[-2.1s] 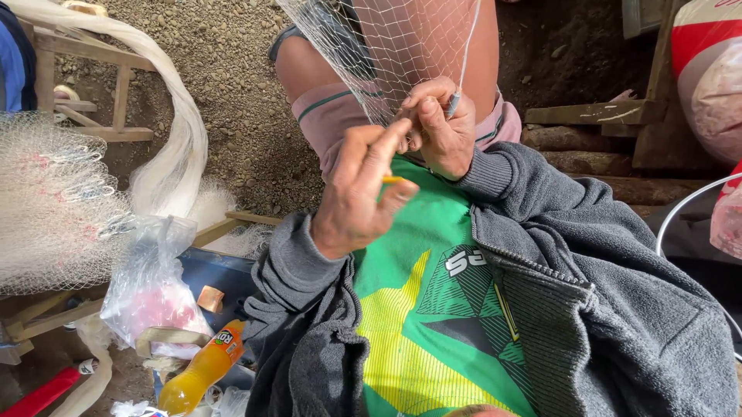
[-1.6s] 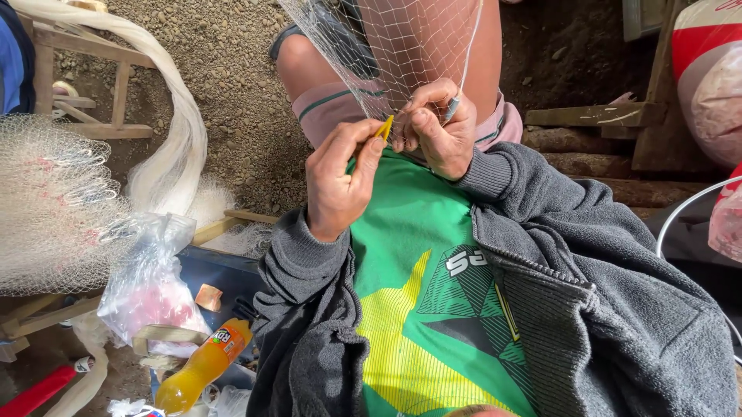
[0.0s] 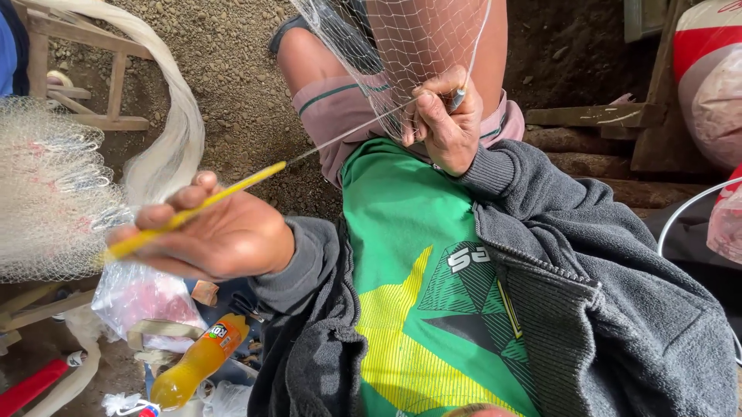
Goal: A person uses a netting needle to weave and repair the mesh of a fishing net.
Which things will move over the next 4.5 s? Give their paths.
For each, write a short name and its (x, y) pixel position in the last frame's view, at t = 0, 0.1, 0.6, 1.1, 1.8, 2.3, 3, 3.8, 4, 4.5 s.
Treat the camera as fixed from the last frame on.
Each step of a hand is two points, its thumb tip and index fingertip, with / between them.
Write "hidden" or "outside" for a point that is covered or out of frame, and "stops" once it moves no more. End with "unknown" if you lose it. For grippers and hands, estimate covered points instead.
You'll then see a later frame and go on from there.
yellow netting needle: (197, 210) (194, 183) (362, 151) (371, 135) (373, 134) (376, 130) (376, 127) (380, 122) (381, 193) (326, 158)
white mesh fishing net with cord and sinker: (399, 49) (397, 49) (396, 50) (394, 49) (393, 48) (394, 47) (392, 48) (382, 48) (383, 53) (382, 59)
left hand: (158, 252)/(135, 228) (137, 200)/(125, 182) (369, 148)/(376, 134) (385, 127)/(384, 114) (386, 126)/(391, 115) (384, 123)/(390, 111) (382, 121)/(386, 111) (412, 136)/(418, 128) (384, 251)/(400, 240) (333, 154)/(340, 141)
right hand: (422, 93)/(425, 97) (420, 95)/(424, 98) (428, 93)/(425, 96) (424, 107)/(424, 103) (421, 108)/(419, 103) (417, 112)/(418, 104) (409, 115)/(416, 105) (397, 132)/(395, 114) (384, 133)/(385, 116) (390, 131)/(378, 114)

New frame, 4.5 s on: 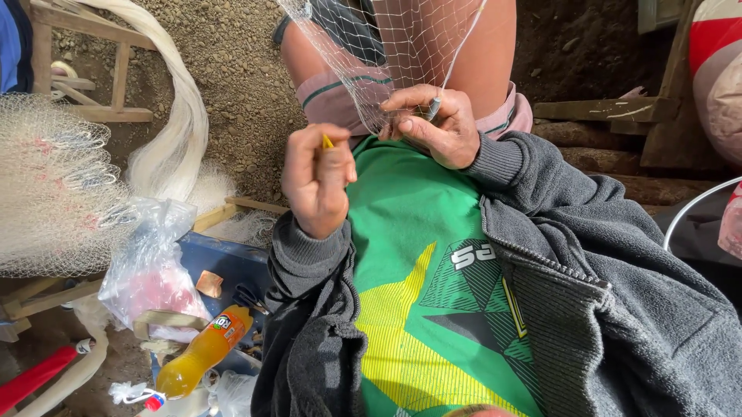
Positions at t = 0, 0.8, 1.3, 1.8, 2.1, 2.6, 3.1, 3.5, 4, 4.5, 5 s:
yellow netting needle: (330, 151) (353, 159) (357, 160) (357, 167) (355, 165) (358, 169) (360, 186) (365, 197) (365, 204) (361, 211) (351, 195)
left hand: (337, 147)/(344, 134) (384, 128)/(388, 121) (380, 131)/(387, 122) (383, 137)/(387, 130) (382, 138)/(386, 132) (385, 141)/(390, 135) (390, 161)/(395, 152) (392, 172)/(400, 166) (392, 181)/(402, 174) (391, 189)/(403, 182) (390, 179)/(386, 156)
right hand: (396, 123)/(384, 106) (397, 120)/(389, 111) (399, 122)/(394, 125) (393, 129)/(391, 131) (395, 128)/(391, 131) (393, 131)/(393, 134) (392, 132)/(390, 134) (391, 132)/(391, 136) (394, 136)/(387, 131) (390, 138)/(390, 133) (415, 113)/(395, 110)

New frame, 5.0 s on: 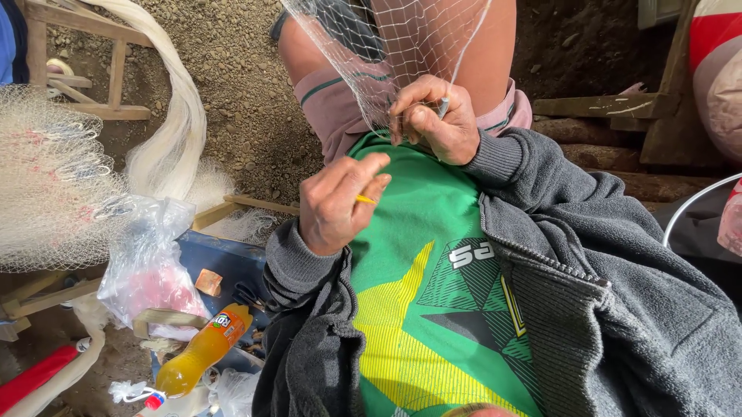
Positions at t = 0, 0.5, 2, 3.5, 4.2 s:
yellow netting needle: (350, 195) (354, 147) (375, 112) (451, 213) (382, 143)
white mesh fishing net with cord and sinker: (392, 49) (401, 41) (404, 20) (394, 19) (395, 19)
left hand: (390, 178)/(385, 155) (364, 142)/(366, 118) (387, 103)/(396, 94) (447, 236)/(470, 234) (385, 140)/(385, 122)
right hand: (414, 111)/(394, 108) (423, 102)/(416, 100) (454, 91)/(438, 95) (436, 91)/(423, 94) (440, 94)/(427, 95)

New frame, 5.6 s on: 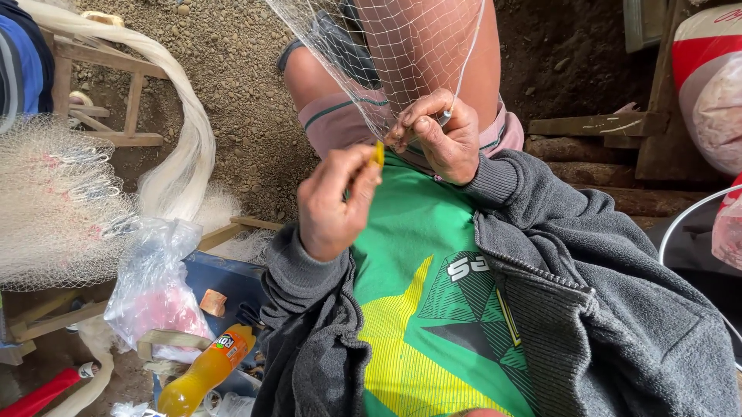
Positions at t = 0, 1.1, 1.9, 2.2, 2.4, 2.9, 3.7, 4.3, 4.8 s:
yellow netting needle: (373, 164) (390, 180) (382, 154) (379, 162) (358, 197) (339, 176) (343, 181) (342, 155) (341, 155)
left hand: (369, 165)/(374, 149) (390, 165)/(390, 145) (381, 149)/(373, 132) (376, 163)/(379, 157) (352, 232)/(352, 223) (361, 171)/(359, 148) (368, 170)/(380, 161) (355, 132)/(370, 129) (358, 135)/(373, 129)
right hand: (420, 120)/(410, 120) (405, 130)/(400, 122) (405, 131)/(400, 125) (405, 131)/(400, 127) (403, 132)/(400, 127) (406, 131)/(402, 127) (401, 140)/(403, 127) (392, 147)/(404, 131) (389, 142)/(399, 122)

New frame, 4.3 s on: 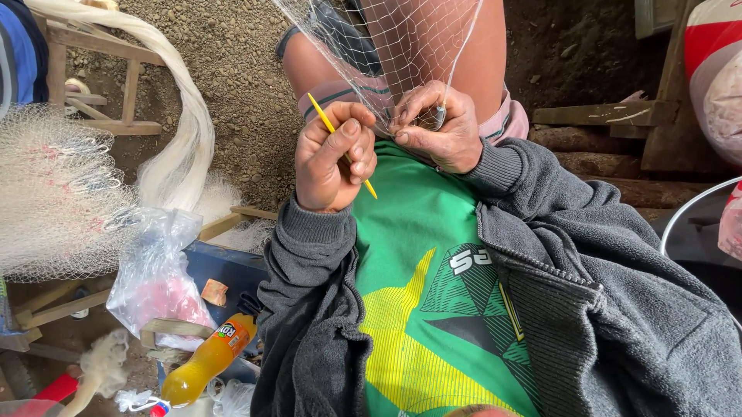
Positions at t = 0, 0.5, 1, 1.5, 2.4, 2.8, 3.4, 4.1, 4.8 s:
yellow netting needle: (342, 146) (341, 146) (347, 163) (331, 208) (360, 132) (364, 132) (377, 123) (308, 174) (286, 186)
left hand: (355, 122)/(371, 119) (358, 125)/(374, 119) (355, 167)/(364, 120) (322, 203)/(336, 189) (370, 121)/(375, 116) (378, 123)/(377, 110) (392, 128)/(381, 104) (295, 183)/(309, 173) (293, 173)/(299, 158)
right hand: (393, 137)/(406, 121) (390, 132)/(400, 111) (393, 131)/(395, 113) (384, 128)/(396, 114) (406, 104)/(406, 110) (406, 106)/(406, 107) (406, 116)/(402, 113) (398, 117)/(390, 115) (395, 121)/(388, 118)

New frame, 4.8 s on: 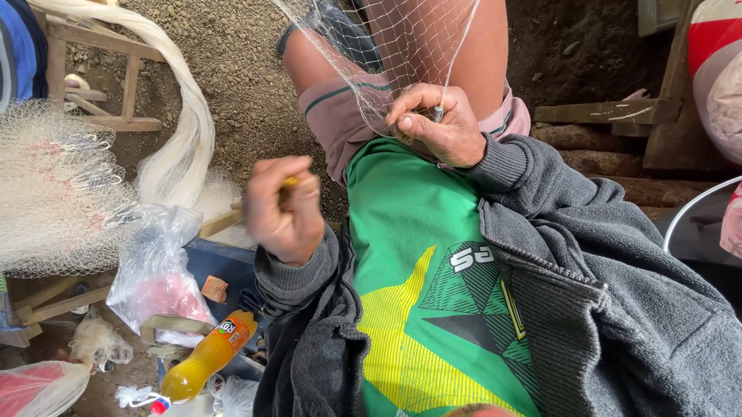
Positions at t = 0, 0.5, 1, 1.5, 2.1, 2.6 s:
yellow netting needle: (289, 184) (350, 191) (366, 187) (371, 187) (342, 188) (340, 152)
white mesh fishing net with cord and sinker: (383, 49) (384, 52) (383, 54) (384, 54) (387, 55) (423, 54)
left hand: (295, 172)/(301, 156) (382, 164)/(391, 146) (390, 161)/(405, 148) (395, 160)/(409, 150) (375, 163)/(391, 154) (341, 157)/(358, 121)
right hand: (398, 119)/(391, 116) (392, 127)/(387, 122) (392, 135)/(388, 131) (392, 135)/(393, 131) (400, 129)/(403, 128) (439, 87)/(434, 90)

